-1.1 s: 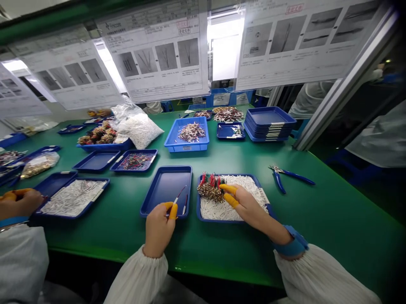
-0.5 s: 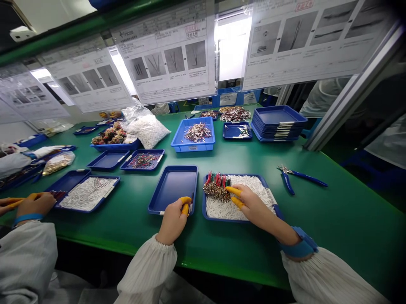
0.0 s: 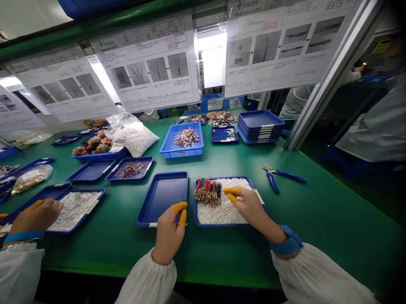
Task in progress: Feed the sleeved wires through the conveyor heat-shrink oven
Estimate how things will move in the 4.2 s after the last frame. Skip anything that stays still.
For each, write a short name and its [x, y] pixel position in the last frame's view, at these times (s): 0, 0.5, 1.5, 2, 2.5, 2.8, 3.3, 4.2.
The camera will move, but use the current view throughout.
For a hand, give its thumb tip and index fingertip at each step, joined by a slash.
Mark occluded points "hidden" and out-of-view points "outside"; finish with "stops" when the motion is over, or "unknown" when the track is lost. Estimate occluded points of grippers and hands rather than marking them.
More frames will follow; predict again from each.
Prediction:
thin branched wire with metal terminal: hidden hidden hidden hidden [225, 194] [223, 197] [225, 200] [228, 204]
left hand: [183, 213]/[186, 205] [213, 205]/[219, 198] [213, 201]/[219, 201] [210, 198]/[215, 198] [225, 206]/[226, 203] [224, 205]/[225, 205] [224, 208]/[227, 207] [233, 213]/[227, 221]
right hand: [229, 195]/[222, 192] [227, 197]/[221, 194] [225, 204]/[218, 202] [225, 204]/[218, 201] [227, 198]/[225, 196] [225, 200]/[225, 201] [224, 203]/[226, 205] [233, 192]/[231, 189]

